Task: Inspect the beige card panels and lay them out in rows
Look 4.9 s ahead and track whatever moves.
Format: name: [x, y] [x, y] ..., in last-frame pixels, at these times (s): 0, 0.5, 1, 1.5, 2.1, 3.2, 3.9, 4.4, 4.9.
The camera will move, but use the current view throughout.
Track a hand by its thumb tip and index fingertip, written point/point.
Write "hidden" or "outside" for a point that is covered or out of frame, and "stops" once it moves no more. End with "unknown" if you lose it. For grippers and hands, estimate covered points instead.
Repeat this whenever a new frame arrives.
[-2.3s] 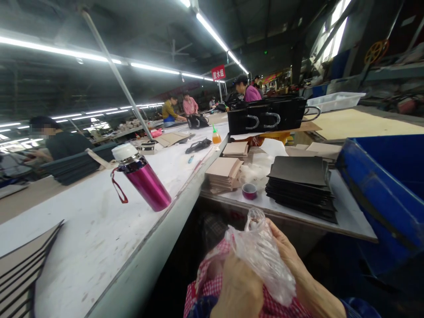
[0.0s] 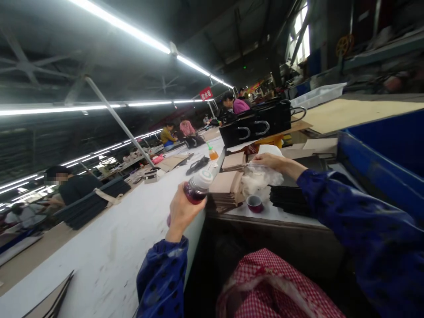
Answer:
pink metal thermos: [193, 193] [227, 209] [239, 213] [235, 215] [234, 216] [239, 212] [237, 209] stops
clear plastic bag: [264, 175] [266, 180] [266, 183] [267, 181] [265, 181] [265, 185] stops
left hand: [204, 198]/[189, 183] [235, 213]/[225, 198] [245, 216]/[239, 204] [242, 219]/[235, 203] [240, 218]/[232, 204] [244, 215]/[237, 204] [241, 211]/[237, 202] stops
right hand: [252, 162]/[255, 167] [256, 173]/[260, 175] [255, 180]/[258, 182] [256, 179]/[259, 182] [254, 178]/[258, 180] [255, 182]/[257, 184] stops

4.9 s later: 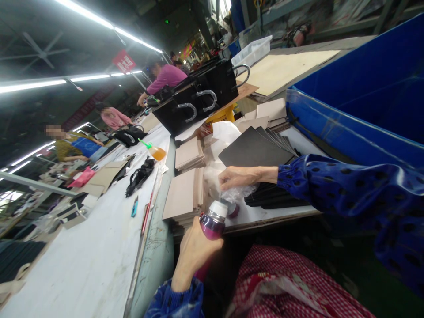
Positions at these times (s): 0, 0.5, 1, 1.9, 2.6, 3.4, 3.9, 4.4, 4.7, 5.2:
pink metal thermos: [211, 229] [210, 228] [210, 229] [209, 229] [210, 229] [190, 243] outside [46, 287] [34, 297] [36, 305]
clear plastic bag: [237, 190] [237, 189] [237, 189] [237, 190] [237, 189] [234, 185] [233, 187] [231, 188] [231, 183] [217, 222]
left hand: [218, 238]/[207, 226] [216, 239]/[206, 226] [215, 239]/[205, 227] [215, 238]/[204, 227] [216, 239]/[205, 226] [201, 235]/[181, 219] [17, 262]/outside [55, 262]/[9, 297] [57, 275]/outside [196, 260]/[178, 234]
right hand: [222, 190]/[226, 192] [223, 190]/[226, 192] [223, 191]/[225, 192] [222, 191]/[225, 193] [222, 191]/[224, 192] [215, 178]/[222, 181] [214, 182]/[222, 182] [214, 180]/[222, 181] [215, 178]/[224, 175] [200, 200]/[208, 192]

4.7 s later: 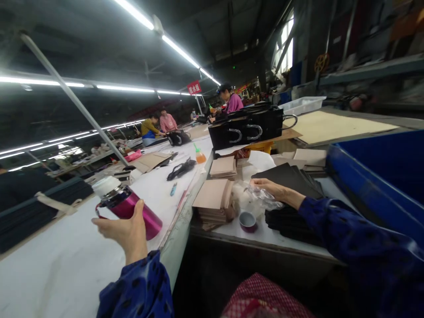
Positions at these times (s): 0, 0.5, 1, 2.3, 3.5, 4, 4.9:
clear plastic bag: [262, 197] [253, 209] [254, 265] [244, 286] outside outside outside
left hand: [145, 201]/[95, 215] [237, 223]/[221, 209] [243, 261]/[249, 265] outside/[207, 293] [217, 303]/[225, 304] [249, 313]/[234, 293] [222, 311]/outside
right hand: [251, 188]/[256, 189] [249, 189]/[251, 190] [270, 241]/[269, 244] [259, 278]/[268, 282] [241, 292]/[241, 297] outside [240, 311]/[230, 287]

